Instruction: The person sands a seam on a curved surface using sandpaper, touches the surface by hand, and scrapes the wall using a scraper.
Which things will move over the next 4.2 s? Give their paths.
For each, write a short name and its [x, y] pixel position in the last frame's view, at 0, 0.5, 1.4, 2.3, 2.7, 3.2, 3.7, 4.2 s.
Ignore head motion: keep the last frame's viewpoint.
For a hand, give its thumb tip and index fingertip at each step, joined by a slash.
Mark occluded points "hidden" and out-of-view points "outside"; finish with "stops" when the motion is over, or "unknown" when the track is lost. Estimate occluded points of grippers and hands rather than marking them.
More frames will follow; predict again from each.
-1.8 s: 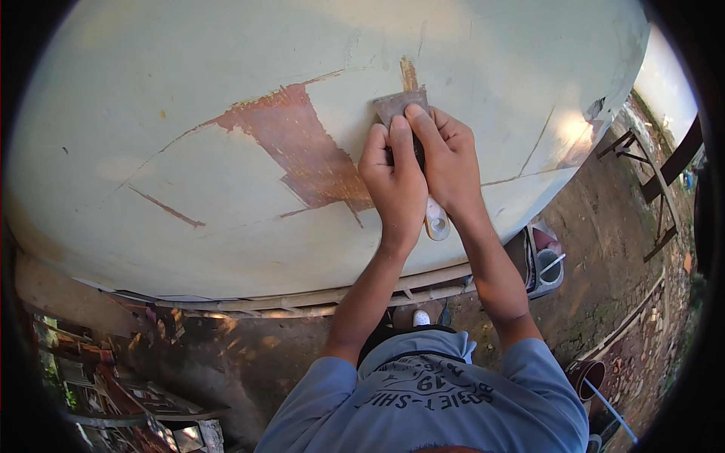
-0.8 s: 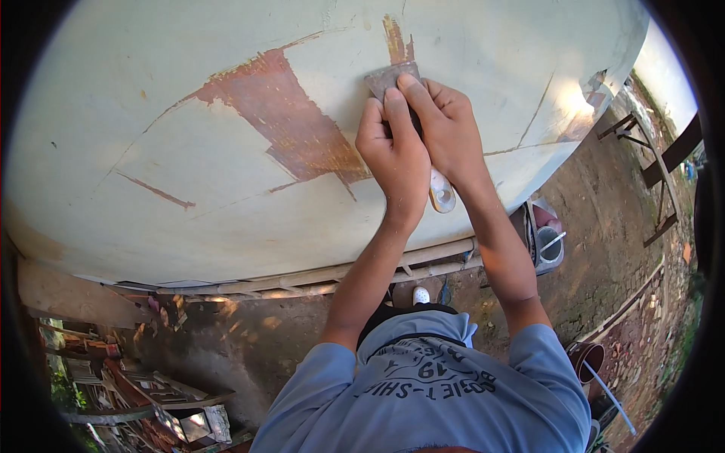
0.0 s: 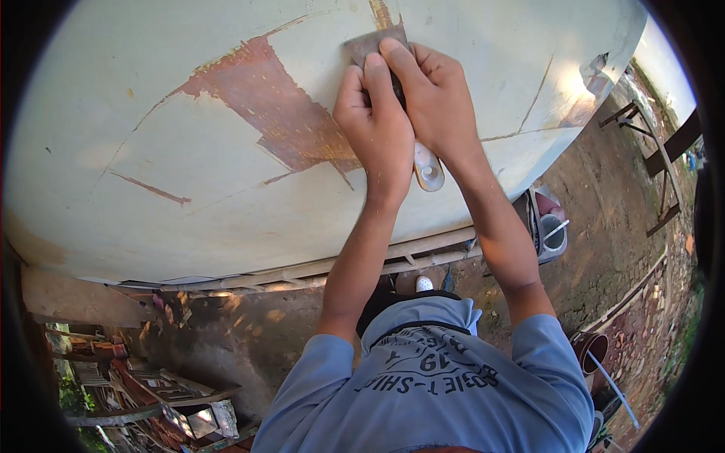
metal scraper with pale handle: [397, 84] [395, 105] [398, 93] [401, 95] [400, 75] [400, 87] [396, 57] [400, 88]
left hand: [373, 64]/[393, 95] [376, 81]/[389, 116] [376, 66]/[391, 101] [379, 58]/[394, 97] [371, 45]/[391, 84] [377, 55]/[393, 93] [364, 22]/[388, 61] [377, 62]/[394, 94]
right hand: [392, 46]/[394, 86] [393, 61]/[392, 99] [390, 46]/[394, 88] [393, 53]/[387, 90] [387, 33]/[390, 73] [386, 43]/[382, 78] [383, 13]/[377, 57] [390, 37]/[386, 77]

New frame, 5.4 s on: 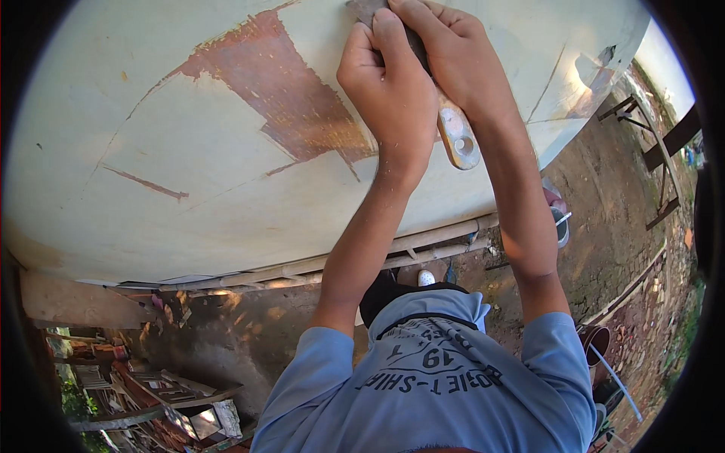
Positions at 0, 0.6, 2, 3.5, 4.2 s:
metal scraper with pale handle: [416, 51] [418, 39] [483, 273] [433, 175] [434, 168]
left hand: [383, 15]/[409, 54] [382, 3]/[411, 36] [424, 258]/[418, 246] [464, 209]/[445, 166] [471, 201]/[442, 157]
right hand: outside/[392, 45] outside/[392, 32] [489, 259]/[482, 264] [443, 187]/[440, 157] [440, 190]/[442, 156]

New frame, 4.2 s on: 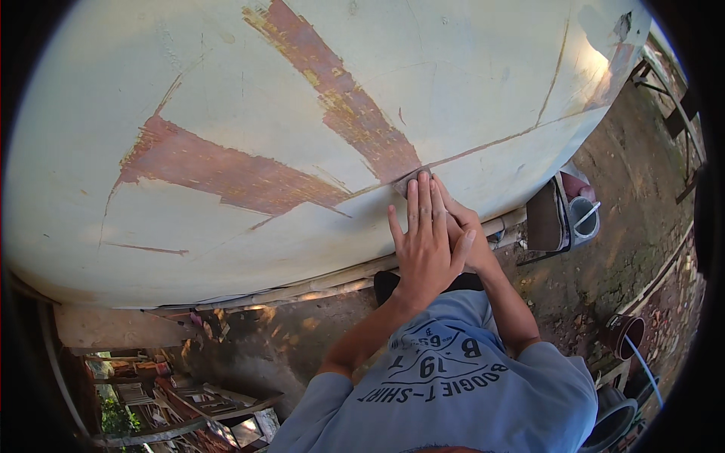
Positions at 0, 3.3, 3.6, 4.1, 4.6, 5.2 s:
metal scraper with pale handle: [425, 195] [411, 181] [410, 185] [414, 183] stops
left hand: [470, 229]/[431, 182] [474, 220]/[423, 167] [471, 222]/[419, 168] [470, 210]/[421, 159] [473, 218]/[429, 164] [476, 217]/[424, 165]
right hand: [435, 218]/[434, 177] [427, 210]/[420, 168] [425, 214]/[417, 173] [425, 208]/[423, 160] [431, 207]/[429, 161] [432, 204]/[428, 160]

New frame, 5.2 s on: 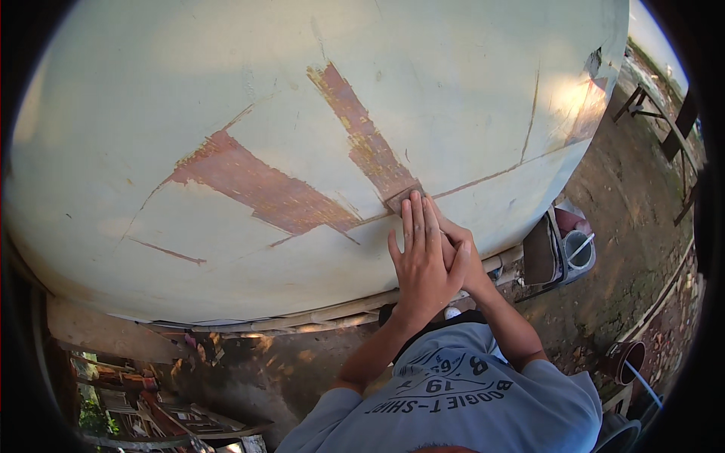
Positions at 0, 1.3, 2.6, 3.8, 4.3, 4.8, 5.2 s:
metal scraper with pale handle: [417, 215] [410, 203] [401, 192] [409, 207] [413, 210] [407, 201] [410, 209]
left hand: [466, 241]/[423, 197] [463, 229]/[416, 182] [459, 224]/[407, 173] [456, 233]/[419, 186] [459, 239]/[421, 190] [461, 236]/[415, 180] [462, 240]/[419, 188]
right hand: [429, 230]/[427, 193] [421, 219]/[417, 178] [418, 216]/[412, 172] [425, 228]/[424, 187] stops

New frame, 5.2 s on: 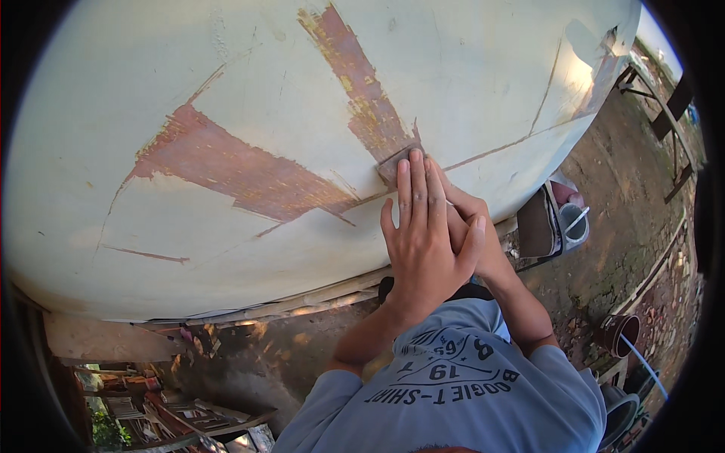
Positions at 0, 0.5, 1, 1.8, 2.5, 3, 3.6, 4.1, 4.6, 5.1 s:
metal scraper with pale handle: [418, 183] [409, 170] [414, 168] [419, 183] [406, 164] [429, 193] [491, 258] [510, 254] [447, 227] [425, 207]
left hand: [478, 218]/[429, 160] [478, 207]/[421, 143] [481, 210]/[424, 146] [471, 211]/[424, 155] [468, 198]/[416, 136] [461, 214]/[436, 166] [448, 185]/[423, 150] [445, 199]/[412, 160] [440, 226]/[445, 211] [416, 198]/[425, 215]
right hand: [434, 203]/[428, 154] [429, 199]/[419, 148] [432, 195]/[426, 143] [426, 200]/[419, 149] [426, 195]/[416, 141] [442, 210]/[430, 171] [492, 260]/[487, 265] [510, 256]/[505, 261] [454, 221]/[457, 236] [428, 187]/[429, 205]

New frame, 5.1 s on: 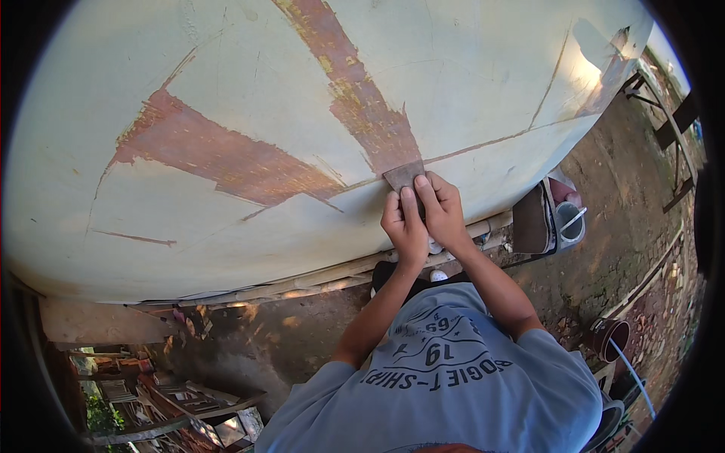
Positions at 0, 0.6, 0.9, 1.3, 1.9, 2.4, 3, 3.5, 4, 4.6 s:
metal scraper with pale handle: [416, 200] [415, 195] [416, 190] [408, 184] [414, 188] [407, 183] [401, 164] [403, 155] [400, 164] [398, 153]
left hand: [407, 191]/[415, 208] [401, 187]/[414, 203] [402, 186]/[415, 202] [393, 175]/[411, 188] [399, 175]/[416, 192] [392, 168]/[409, 186] [384, 147]/[404, 169] [385, 136]/[406, 158] [397, 155]/[408, 172] [391, 146]/[410, 153]

